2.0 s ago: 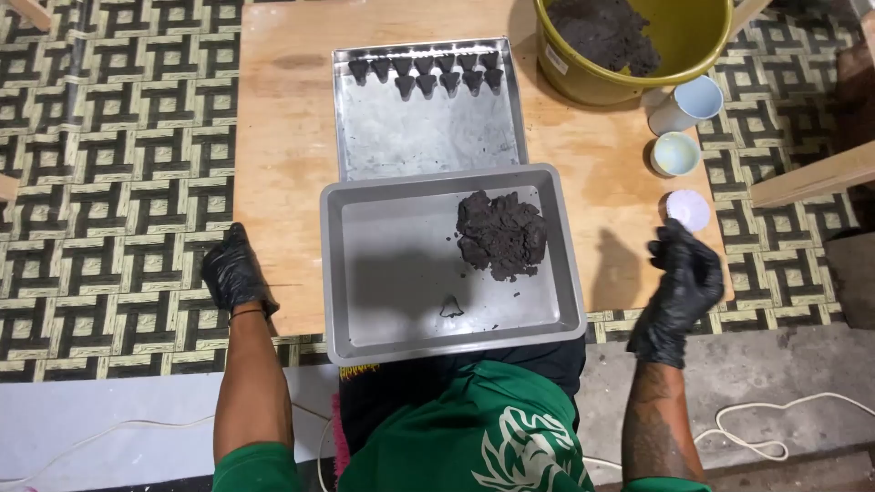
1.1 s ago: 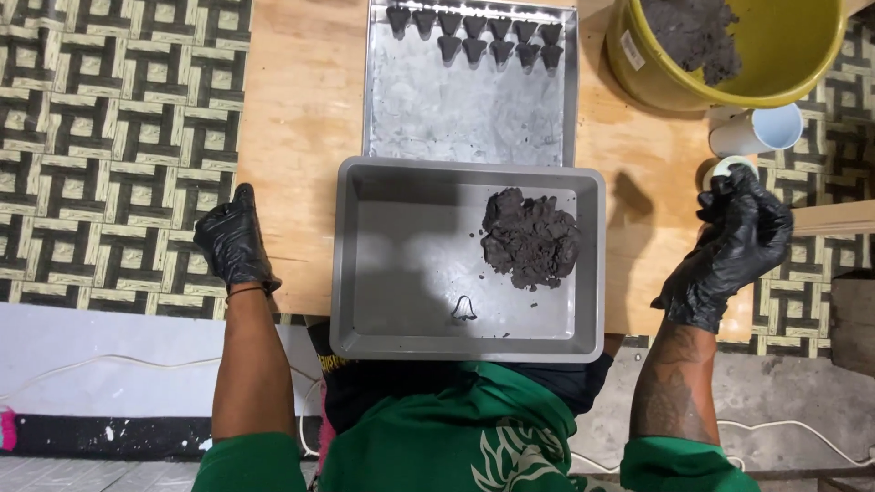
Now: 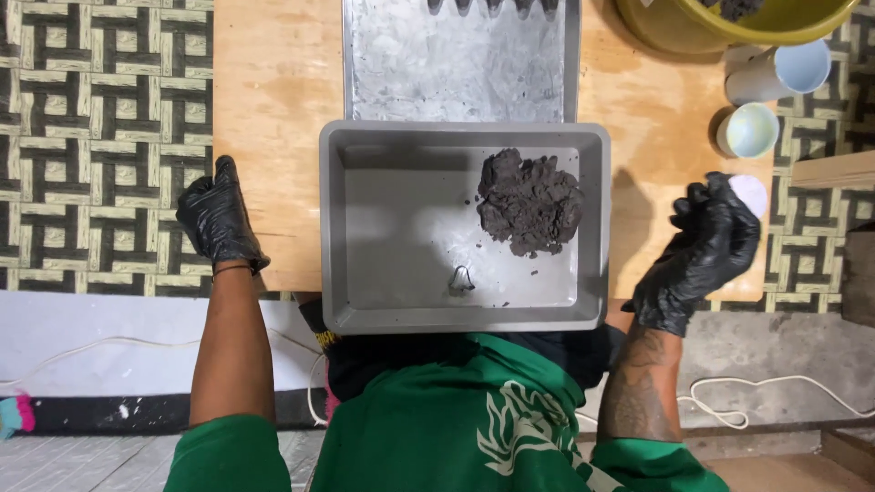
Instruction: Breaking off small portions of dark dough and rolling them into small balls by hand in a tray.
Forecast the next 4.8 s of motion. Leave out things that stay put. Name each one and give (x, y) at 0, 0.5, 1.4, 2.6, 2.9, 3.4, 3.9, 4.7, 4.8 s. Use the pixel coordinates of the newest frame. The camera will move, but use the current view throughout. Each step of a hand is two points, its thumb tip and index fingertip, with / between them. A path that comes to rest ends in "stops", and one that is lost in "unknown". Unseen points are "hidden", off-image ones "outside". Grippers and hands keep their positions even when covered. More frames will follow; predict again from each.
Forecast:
large lump of dark dough: (528, 202) (528, 202) (528, 202) (524, 222) (522, 233) (522, 246) (509, 243) (519, 234) (516, 232)
left hand: (224, 160)/(232, 200) (219, 158)/(219, 175) (218, 161)/(214, 180) (418, 165)/(392, 121) (457, 162)/(448, 132) (456, 176)/(440, 159) (461, 204)/(452, 159) (471, 287)/(459, 277) (471, 276)/(460, 276)
right hand: (716, 203)/(708, 190) (670, 226)/(660, 199) (591, 233)/(612, 204) (521, 227)/(517, 188) (523, 238)/(519, 201) (480, 308)/(481, 213) (465, 269)/(503, 208) (479, 245)/(473, 243) (476, 240)/(471, 240)

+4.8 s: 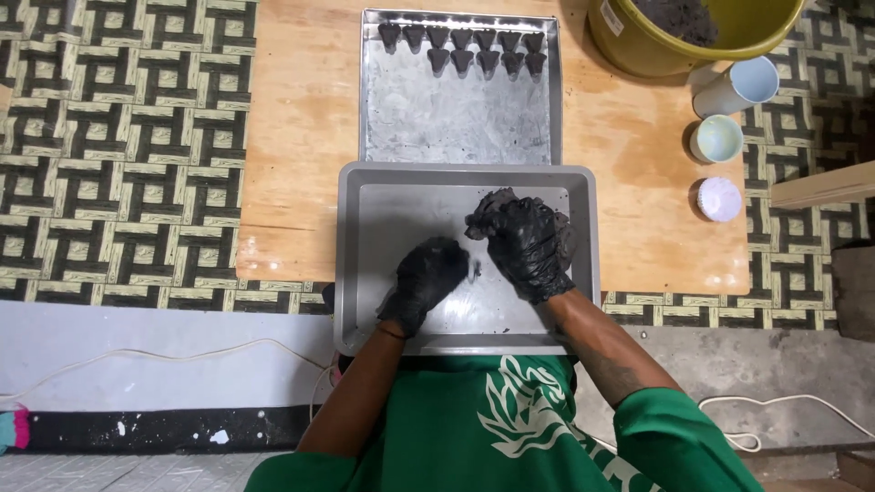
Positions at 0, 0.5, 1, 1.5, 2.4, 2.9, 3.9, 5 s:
bell-shaped metal cookie cutter: (472, 269) (454, 238) (449, 240) (456, 241) (446, 244) (453, 239) (450, 243) (444, 256)
small portion of dark dough: hidden hidden (520, 272) (496, 260) (524, 270) (529, 264) (494, 262) (485, 258)
left hand: (476, 265)/(466, 266) (442, 221)/(431, 234) (442, 227)/(433, 223) (458, 257)/(468, 229) (453, 265)/(458, 235) (461, 257)/(462, 231) (461, 264)/(460, 236) (461, 272)/(457, 247)
right hand: (481, 227)/(477, 227) (528, 200)/(535, 173) (515, 249)/(528, 234) (531, 230)/(519, 248) (532, 240)/(516, 237) (491, 243)/(489, 235) (468, 246)/(482, 229) (460, 250)/(466, 240)

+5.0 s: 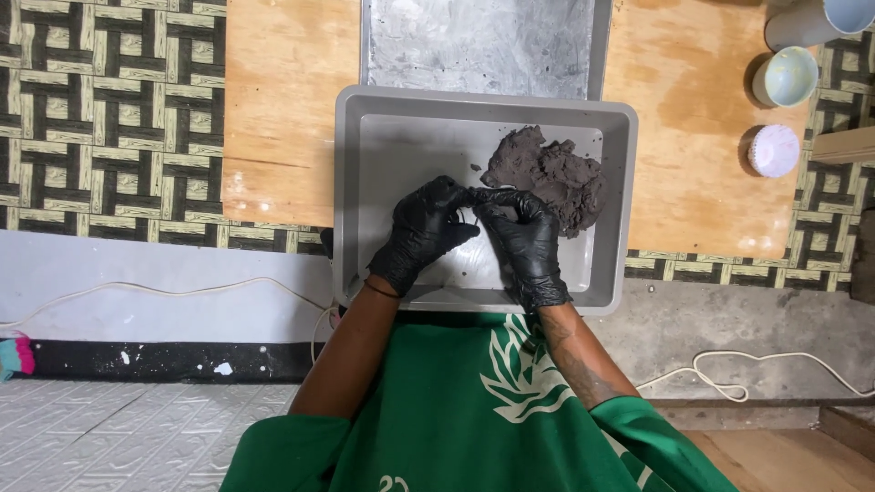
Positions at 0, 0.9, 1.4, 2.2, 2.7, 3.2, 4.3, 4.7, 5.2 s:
left hand: (476, 227)/(473, 199) (476, 228)/(474, 200) (479, 203)/(467, 203) (470, 207)/(472, 183) (485, 211)/(473, 189) (465, 201)/(486, 182) (487, 224)/(462, 222) (489, 214)/(466, 217) (469, 203)/(459, 214)
right hand: (476, 203)/(484, 192) (502, 205)/(504, 195) (493, 209)/(497, 201) (481, 203)/(493, 184) (495, 210)/(510, 192) (525, 205)/(525, 198) (492, 204)/(496, 204) (521, 198)/(522, 194) (476, 193)/(485, 181)

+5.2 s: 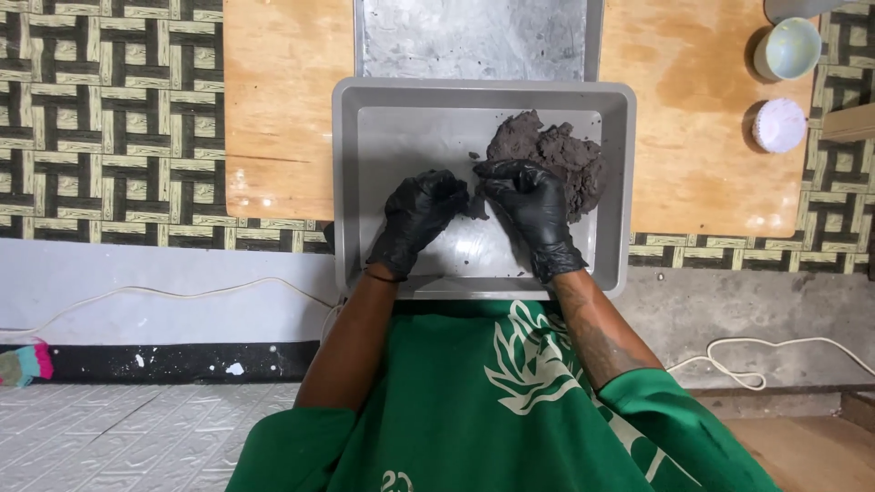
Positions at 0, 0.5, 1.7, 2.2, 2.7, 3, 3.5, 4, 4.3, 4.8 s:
left hand: (469, 190)/(459, 201) (478, 196)/(456, 199) (487, 203)/(465, 197) (492, 201)/(469, 190) (488, 185)/(456, 202) (484, 203)/(454, 207) (491, 202)/(459, 195) (487, 207)/(466, 192) (481, 182)/(468, 183) (490, 197)/(471, 182)
right hand: (475, 178)/(484, 165) (477, 162)/(486, 156) (531, 160)/(541, 150) (526, 164)/(538, 156) (519, 161)/(531, 157) (522, 172)/(535, 160) (519, 169)/(526, 158) (523, 176)/(527, 163) (523, 173)/(527, 161) (519, 169)/(523, 159)

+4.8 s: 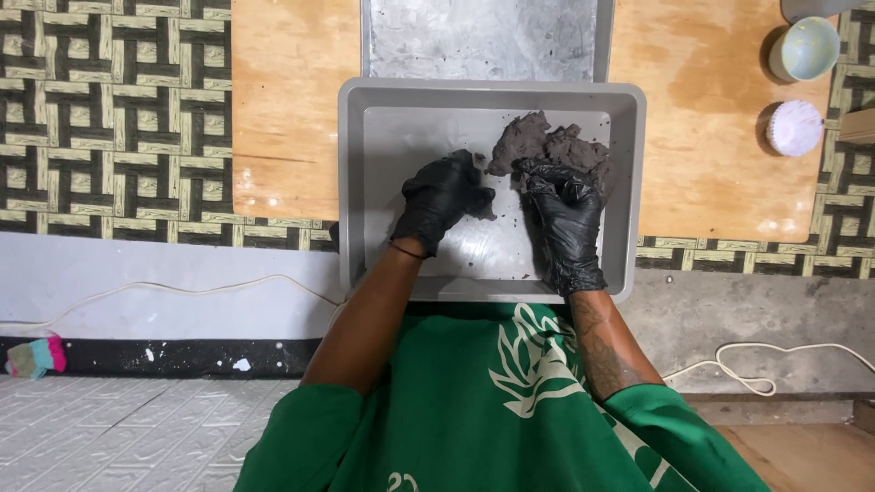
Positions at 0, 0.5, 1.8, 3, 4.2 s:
left hand: (496, 198)/(476, 183) (499, 205)/(476, 183) (487, 204)/(461, 191) (501, 210)/(474, 189) (481, 208)/(462, 192)

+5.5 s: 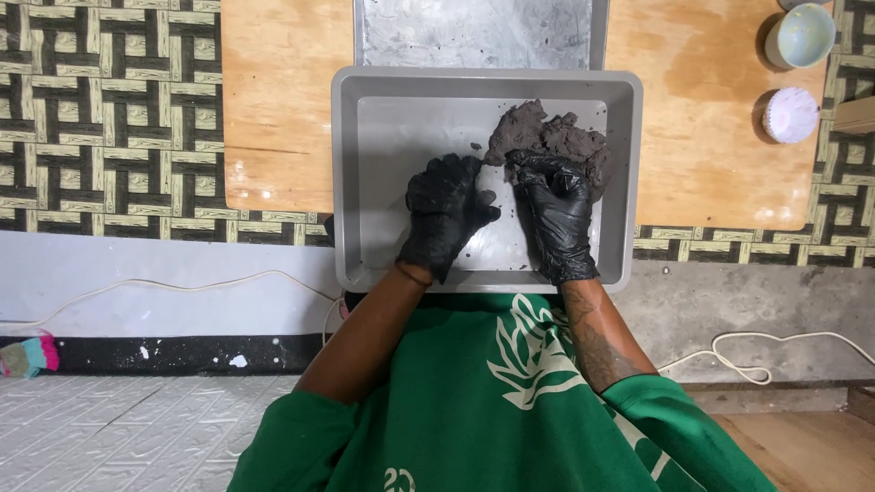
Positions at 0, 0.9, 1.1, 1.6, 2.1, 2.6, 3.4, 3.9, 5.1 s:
bell-shaped metal cookie cutter: (484, 202) hidden hidden hidden (478, 203) (479, 203) (461, 169) stops
left hand: (500, 206)/(477, 166) (454, 200)/(446, 198) (453, 202)/(449, 199) (455, 196)/(447, 199) (457, 198)/(447, 205) (494, 233)/(475, 187) (443, 152)/(438, 134) (445, 216)/(444, 206) (467, 180)/(456, 149)
right hand: (510, 159)/(518, 148) (476, 185)/(475, 154) (447, 246)/(456, 173) (461, 249)/(460, 180) (464, 244)/(473, 169) (495, 212)/(491, 167) (475, 196)/(473, 178) (481, 216)/(478, 170) (476, 186)/(478, 153)

